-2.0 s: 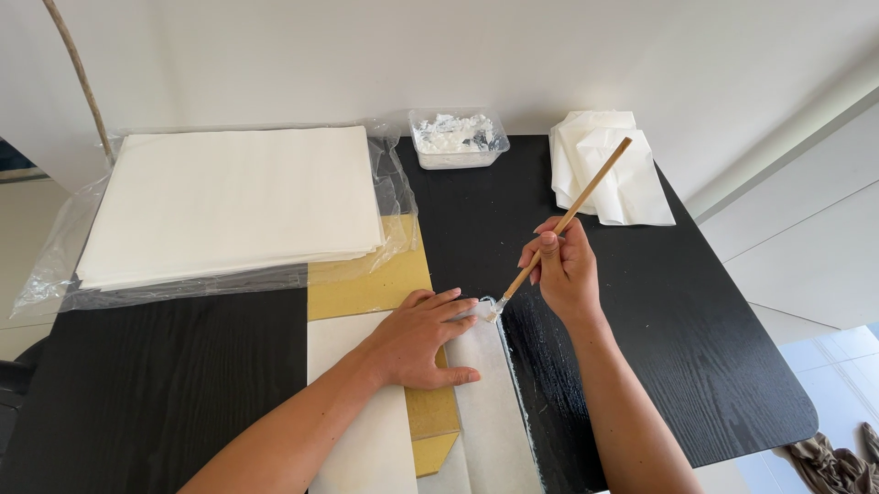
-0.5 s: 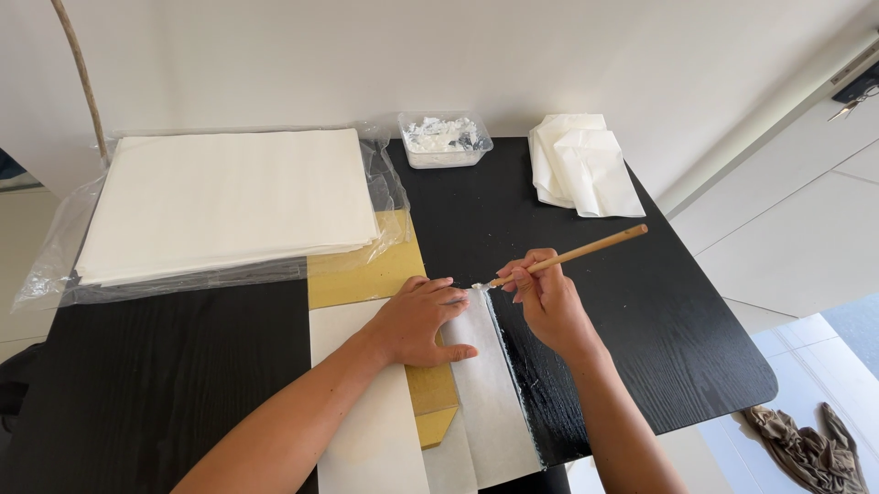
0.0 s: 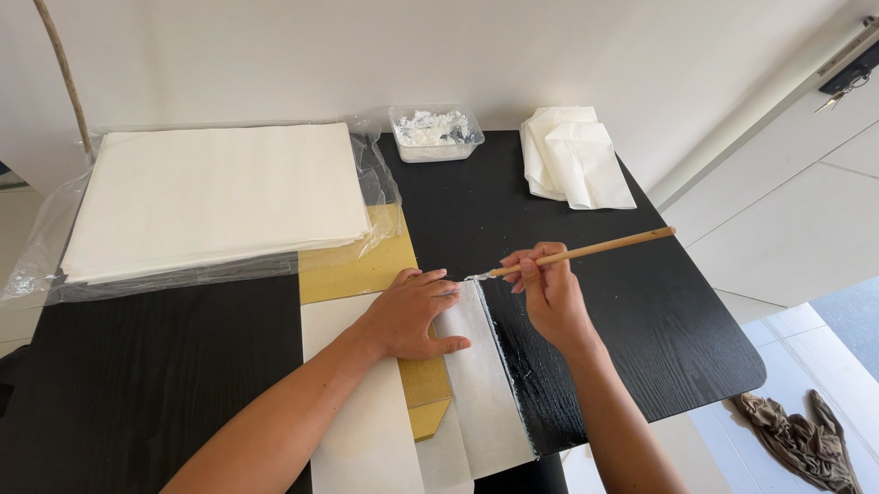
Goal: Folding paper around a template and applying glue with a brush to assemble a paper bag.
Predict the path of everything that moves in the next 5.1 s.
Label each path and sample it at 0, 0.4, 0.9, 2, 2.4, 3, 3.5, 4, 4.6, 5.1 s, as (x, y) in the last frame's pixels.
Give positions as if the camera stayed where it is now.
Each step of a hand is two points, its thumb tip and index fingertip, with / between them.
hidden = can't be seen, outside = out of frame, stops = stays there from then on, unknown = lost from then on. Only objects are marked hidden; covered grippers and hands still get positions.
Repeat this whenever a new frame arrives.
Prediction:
wooden-handled glue brush: (570, 254) (571, 269) (573, 269) (582, 280) (567, 275) (606, 291) (593, 308) (625, 328) (606, 333) (597, 337)
right hand: (526, 259)/(529, 260) (534, 283)/(534, 286) (529, 280)/(530, 282) (543, 297)/(542, 300) (523, 281)/(524, 283) (545, 305)/(545, 306) (531, 312)/(538, 316) (545, 323)/(545, 329) (546, 345)/(543, 356) (535, 333)/(532, 338)

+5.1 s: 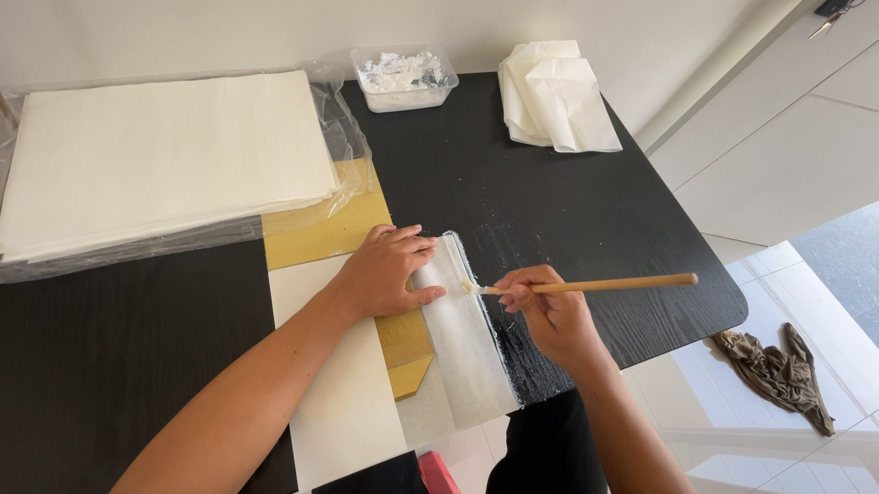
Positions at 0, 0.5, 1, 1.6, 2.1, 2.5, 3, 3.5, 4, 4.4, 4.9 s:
wooden-handled glue brush: (580, 285) (620, 309) (614, 360) (649, 378) (661, 388) (693, 405) (666, 409) (701, 385) (558, 61) (473, 42) (457, 34)
right hand: (515, 286)/(512, 291) (551, 311)/(546, 323) (549, 337)/(536, 346) (568, 346)/(553, 352) (582, 382)/(575, 404) (588, 375)/(565, 369) (576, 392)/(559, 402) (624, 370)/(600, 371) (494, 89)/(498, 82) (449, 58)/(447, 54) (423, 50)/(426, 50)

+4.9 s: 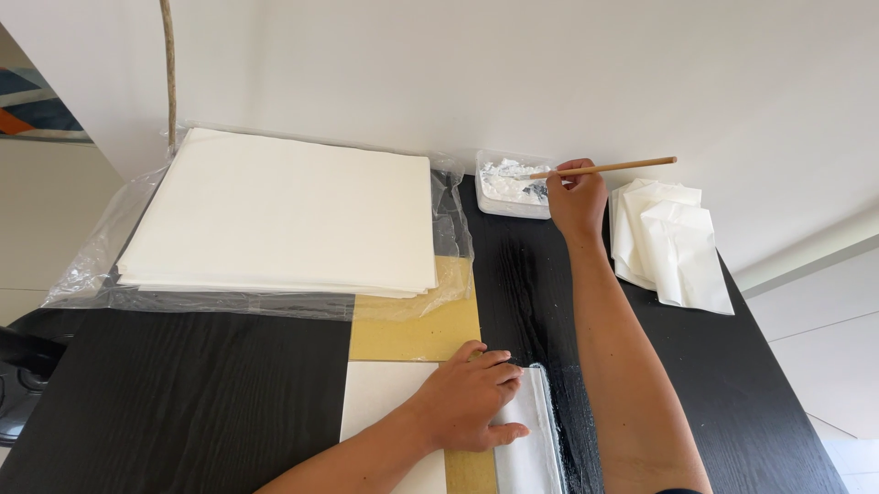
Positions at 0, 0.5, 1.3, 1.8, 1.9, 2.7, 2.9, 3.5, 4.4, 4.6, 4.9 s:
wooden-handled glue brush: (593, 169) (549, 178) (616, 200) outside outside outside outside outside outside outside outside
right hand: (554, 174)/(557, 175) (521, 180)/(522, 180) (563, 193)/(572, 189) outside outside outside outside outside outside outside outside

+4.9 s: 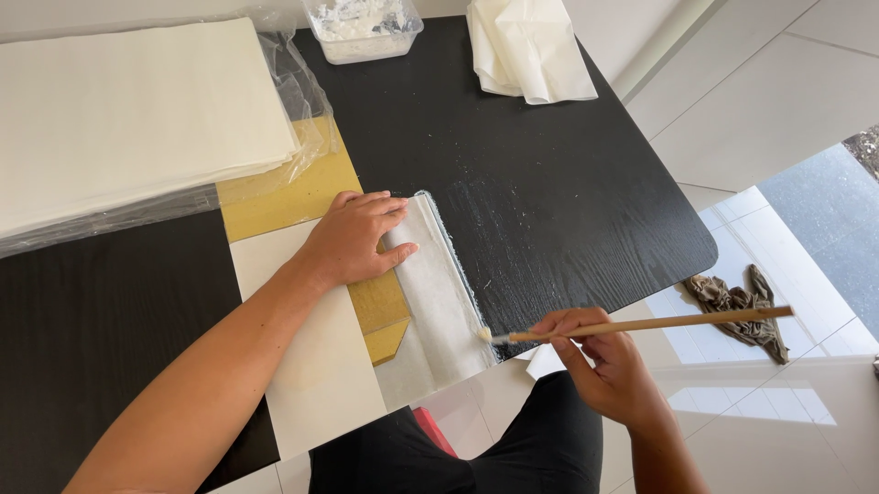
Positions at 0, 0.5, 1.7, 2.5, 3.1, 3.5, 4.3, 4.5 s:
wooden-handled glue brush: (637, 324) (665, 332) (596, 255) (530, 187) (504, 156) (510, 171) (583, 277) (587, 297)
right hand: (559, 340)/(554, 337) (571, 336)/(564, 334) (538, 311)/(530, 294) (479, 226)/(479, 216) (454, 180)/(457, 174) (459, 187)/(459, 180) (526, 310)/(521, 306) (541, 336)/(540, 343)

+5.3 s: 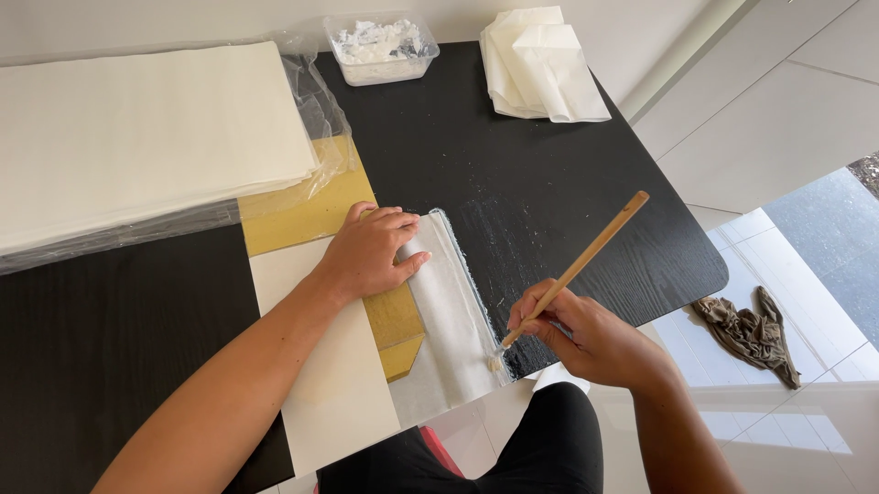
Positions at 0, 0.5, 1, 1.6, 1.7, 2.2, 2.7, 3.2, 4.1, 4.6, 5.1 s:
wooden-handled glue brush: (570, 276) (558, 241) (531, 195) (520, 194) (526, 199) (558, 232) (590, 277) (614, 327) (633, 356) (653, 336) (585, 267)
right hand: (526, 327)/(520, 319) (506, 283)/(506, 274) (481, 224)/(482, 218) (469, 207)/(470, 203) (473, 217)/(474, 212) (505, 264)/(504, 260) (536, 315)/(529, 308) (569, 366)/(572, 374) (569, 378)/(567, 391) (579, 372)/(571, 370) (528, 315)/(524, 304)

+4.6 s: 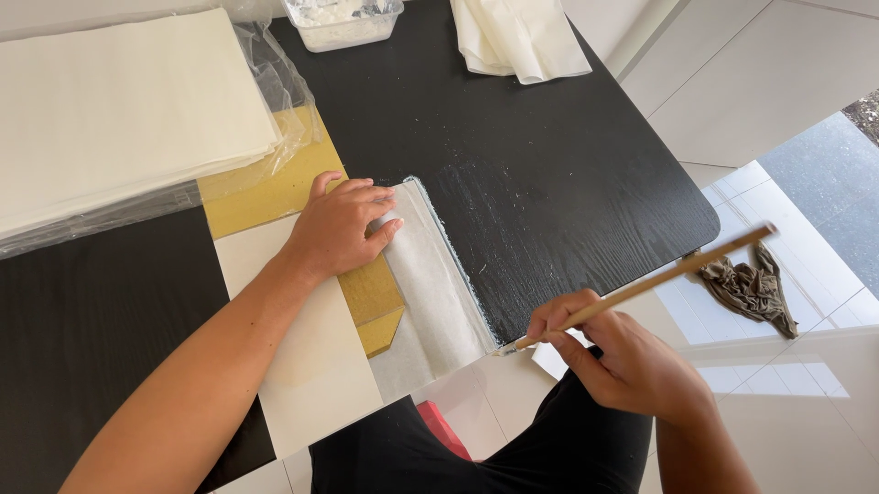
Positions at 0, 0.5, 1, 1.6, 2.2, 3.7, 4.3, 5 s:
wooden-handled glue brush: (636, 290) (564, 224) (536, 186) (502, 137) (483, 125) (502, 202) (501, 252) outside
left hand: (396, 223)/(393, 207) (396, 224)/(394, 207) (396, 223)/(393, 206) (397, 227)/(393, 207) (397, 224)/(393, 208) (391, 221)/(393, 205) (393, 221)/(394, 205) (399, 211)/(379, 169)
right hand: (561, 333)/(552, 331) (508, 279)/(503, 268) (482, 239)/(479, 228) (452, 186)/(452, 177) (431, 151)/(431, 145) (484, 269)/(476, 264) (501, 304)/(492, 300) outside

